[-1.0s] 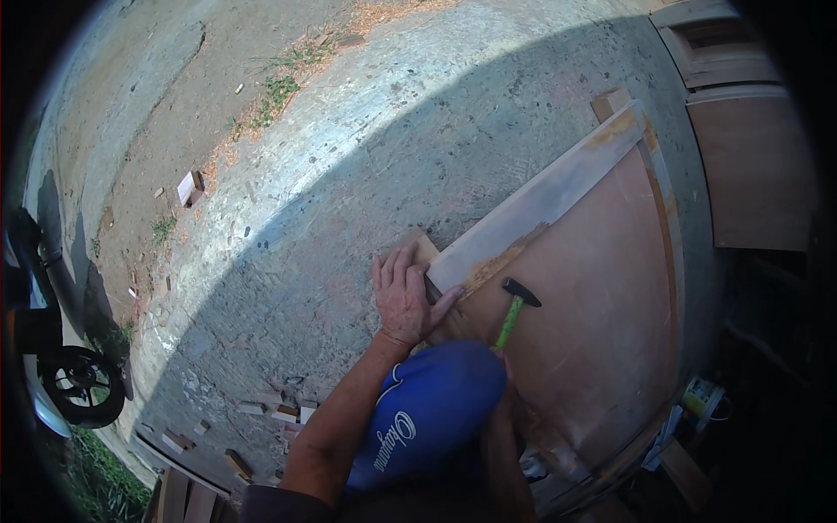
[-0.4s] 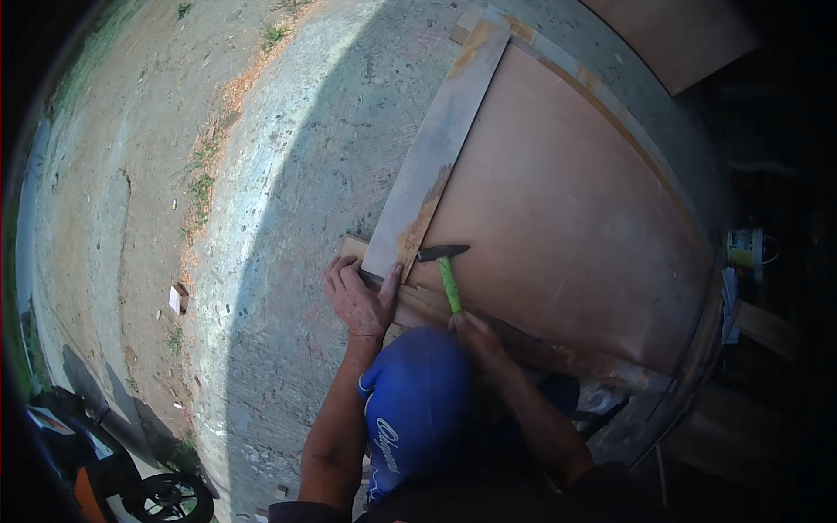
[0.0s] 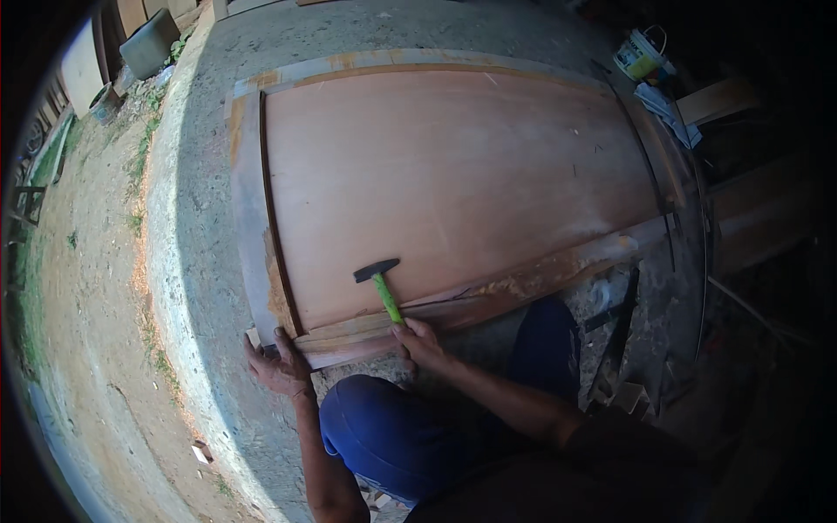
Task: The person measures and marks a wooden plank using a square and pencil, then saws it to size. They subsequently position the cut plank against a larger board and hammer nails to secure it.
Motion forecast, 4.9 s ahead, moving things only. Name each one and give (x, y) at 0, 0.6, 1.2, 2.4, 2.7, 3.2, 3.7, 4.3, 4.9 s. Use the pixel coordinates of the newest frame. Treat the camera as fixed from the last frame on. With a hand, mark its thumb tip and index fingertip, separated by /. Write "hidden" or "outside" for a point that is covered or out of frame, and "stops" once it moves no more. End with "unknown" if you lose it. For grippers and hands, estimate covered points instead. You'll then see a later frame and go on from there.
hammer with green handle: (385, 292) (436, 273) (449, 265) (449, 265) (449, 265) (449, 265) (428, 258) (435, 274) (432, 278)
small metal nails: hidden (589, 169) (584, 165) hidden hidden (534, 177) hidden hidden hidden
left hand: (274, 332)/(254, 340) (274, 326)/(233, 325) (535, 265)/(527, 229) (550, 266)/(537, 240) (515, 225)/(516, 222) (487, 161)/(491, 171) (288, 271)/(290, 275) (277, 303)/(269, 284) (274, 303)/(267, 288)
right hand: (389, 325)/(390, 335) (448, 303)/(446, 283) (557, 178)/(558, 173) (573, 182)/(577, 175) (530, 227)/(529, 224) (497, 164)/(503, 150) (424, 262)/(422, 232) (443, 286)/(436, 258) (439, 287)/(436, 261)

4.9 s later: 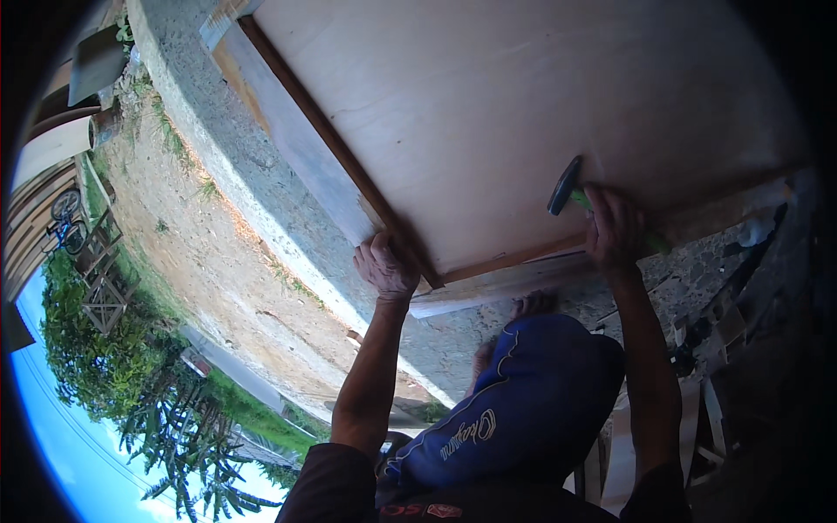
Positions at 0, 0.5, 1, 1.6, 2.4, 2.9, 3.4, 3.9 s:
hammer with green handle: (583, 201) (596, 182) (600, 178) (464, 288) (493, 260) (485, 277) (475, 282) (478, 281)
left hand: (402, 239)/(389, 230) (399, 214)/(387, 203) (343, 237)/(347, 235) (366, 231)/(365, 229) (415, 257)/(417, 251) (432, 267)/(428, 260) stops
right hand: (591, 214)/(591, 184) (597, 193)/(608, 174) (599, 184)/(614, 166) (493, 292)/(474, 278) (495, 283)/(499, 246) (487, 294)/(490, 263) (487, 301)/(484, 266) (493, 290)/(496, 254)

